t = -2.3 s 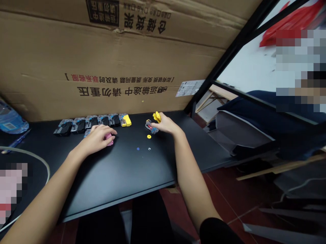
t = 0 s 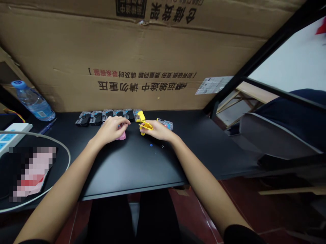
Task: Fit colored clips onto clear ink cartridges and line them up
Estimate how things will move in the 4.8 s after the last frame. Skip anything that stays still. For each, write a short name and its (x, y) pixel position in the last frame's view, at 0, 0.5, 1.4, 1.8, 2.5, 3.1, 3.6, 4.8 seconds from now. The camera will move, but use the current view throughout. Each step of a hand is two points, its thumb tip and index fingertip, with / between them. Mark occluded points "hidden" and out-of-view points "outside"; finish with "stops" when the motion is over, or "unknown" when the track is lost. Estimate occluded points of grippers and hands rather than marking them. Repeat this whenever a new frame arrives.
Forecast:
yellow plastic clip: (146, 126) (140, 125) (136, 121) (137, 119) (137, 119) (137, 119) (135, 119) (144, 116)
left hand: (128, 125)/(131, 126) (136, 125)/(133, 122) (134, 118)/(133, 116) (135, 120)/(133, 118) (136, 120)/(135, 117) (136, 120)/(133, 117) (134, 119)/(132, 117) (136, 137)/(139, 138)
right hand: (140, 131)/(142, 131) (137, 130)/(132, 123) (136, 120)/(132, 117) (135, 121)/(134, 117) (135, 122)/(136, 117) (134, 124)/(135, 115) (132, 126)/(131, 117) (141, 120)/(142, 116)

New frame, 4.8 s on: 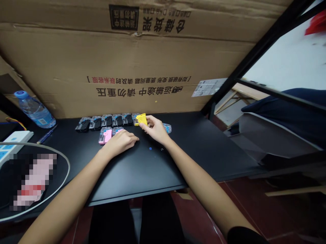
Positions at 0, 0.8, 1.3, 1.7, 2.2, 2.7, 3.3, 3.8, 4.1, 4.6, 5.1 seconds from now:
yellow plastic clip: (142, 120) (136, 126) (135, 126) (135, 126) (134, 126) (136, 126) (155, 114) (153, 115) (151, 115) (146, 118) (141, 122)
clear ink cartridge: (167, 128) (167, 128) (167, 128) (167, 128) (167, 128) (167, 128) (153, 131) (139, 138) (142, 139) (129, 120) (128, 120)
left hand: (135, 141)/(139, 142) (134, 128)/(132, 127) (134, 127)/(131, 127) (135, 127)/(129, 125) (132, 125)/(127, 119) (134, 127)/(130, 124) (129, 128)/(129, 128) (140, 144)/(141, 135) (138, 143)/(142, 132) (132, 124)/(127, 129) (130, 126)/(126, 127)
right hand: (139, 124)/(140, 120) (134, 129)/(133, 127) (134, 129)/(133, 124) (134, 129)/(132, 125) (133, 131)/(131, 124) (133, 130)/(133, 126) (154, 113)/(154, 118) (153, 112)/(152, 117) (150, 113)/(149, 118) (146, 117)/(144, 120) (140, 122)/(138, 123)

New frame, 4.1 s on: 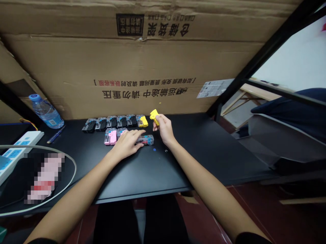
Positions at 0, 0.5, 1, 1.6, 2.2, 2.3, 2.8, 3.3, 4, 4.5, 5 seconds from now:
yellow plastic clip: (155, 117) (150, 119) (146, 123) (143, 126) (141, 126) (142, 126) (143, 127) stops
clear ink cartridge: (146, 140) (134, 121) (133, 121) (133, 124) (132, 124) (132, 124) stops
left hand: (142, 144)/(146, 134) (136, 125)/(132, 130) (135, 127)/(130, 128) (138, 128)/(136, 122) (138, 128)/(138, 122) (138, 128)/(138, 122) (137, 128)/(138, 124) (138, 128)/(139, 125) (141, 128)/(140, 126) (141, 126)/(138, 128) (140, 127)/(138, 131)
right hand: (154, 114)/(153, 120) (151, 118)/(149, 122) (145, 123)/(142, 124) (143, 125)/(141, 130) (141, 125)/(142, 132) (141, 124)/(142, 131) (143, 122)/(143, 130) (144, 121)/(146, 131) stops

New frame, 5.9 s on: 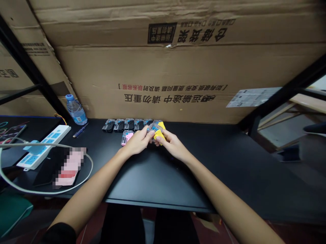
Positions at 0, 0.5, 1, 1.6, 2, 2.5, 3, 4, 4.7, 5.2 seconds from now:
yellow plastic clip: (159, 136) (161, 133) (162, 126) (160, 129) (166, 126) (165, 124) (160, 125) (161, 134) (160, 141) (163, 140)
clear ink cartridge: (153, 129) (150, 129) (153, 123) (154, 123) (156, 127) (154, 125) (152, 122) (155, 131) (155, 140) (160, 140)
cartridge with pink clip: hidden (142, 142) (142, 142) (142, 142) (142, 142) (142, 142) (142, 142) (142, 142) (143, 139) (152, 140)
cartridge with pink clip: (127, 138) (127, 138) (127, 138) (127, 138) (127, 138) (127, 138) (127, 138) (127, 138) (133, 141) (138, 139)
left hand: (155, 131)/(153, 136) (151, 126)/(149, 134) (152, 127)/(153, 126) (156, 130)/(152, 128) (158, 133)/(155, 132) (156, 131)/(153, 129) (155, 130)/(153, 128) (153, 130)/(153, 135) (145, 138)/(134, 141) (150, 137)/(144, 141)
right hand: (155, 136)/(154, 137) (169, 125)/(167, 124) (169, 125)/(167, 122) (161, 130)/(164, 132) (173, 123)/(179, 123) (171, 124)/(178, 116) (160, 131)/(172, 115) (158, 132)/(158, 124) (161, 138)/(162, 134) (160, 142)/(158, 134)

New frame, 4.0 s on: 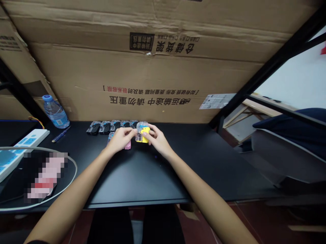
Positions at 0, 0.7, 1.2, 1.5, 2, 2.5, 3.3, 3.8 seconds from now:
yellow plastic clip: (146, 134) (145, 142) (148, 140) (150, 140) (150, 140) (150, 140) (149, 139) (156, 140)
clear ink cartridge: (140, 132) (141, 140) (145, 140) (146, 139) (146, 139) (146, 139) (145, 140) (153, 139)
cartridge with pink clip: (127, 143) (129, 140) (137, 141) (137, 140) (137, 140) (137, 140) (137, 140) (146, 140)
cartridge with pink clip: (112, 139) (118, 143) (124, 140) (126, 139) (126, 139) (126, 139) (126, 139) (135, 138)
cartridge with black clip: (93, 127) (93, 127) (93, 127) (93, 127) (93, 126) (90, 137) (115, 137) (126, 137)
left hand: (138, 131)/(138, 135) (131, 139)/(121, 142) (136, 138)/(130, 142) (126, 127)/(123, 133) (103, 126)/(104, 122) (97, 138)/(91, 127) (122, 144)/(120, 125) (135, 144)/(132, 129)
right hand: (142, 133)/(143, 126) (146, 138)/(147, 135) (145, 143)/(143, 135) (152, 130)/(150, 130) (153, 132)/(150, 131) (152, 133)/(149, 132) (142, 137)/(141, 127) (147, 138)/(147, 129)

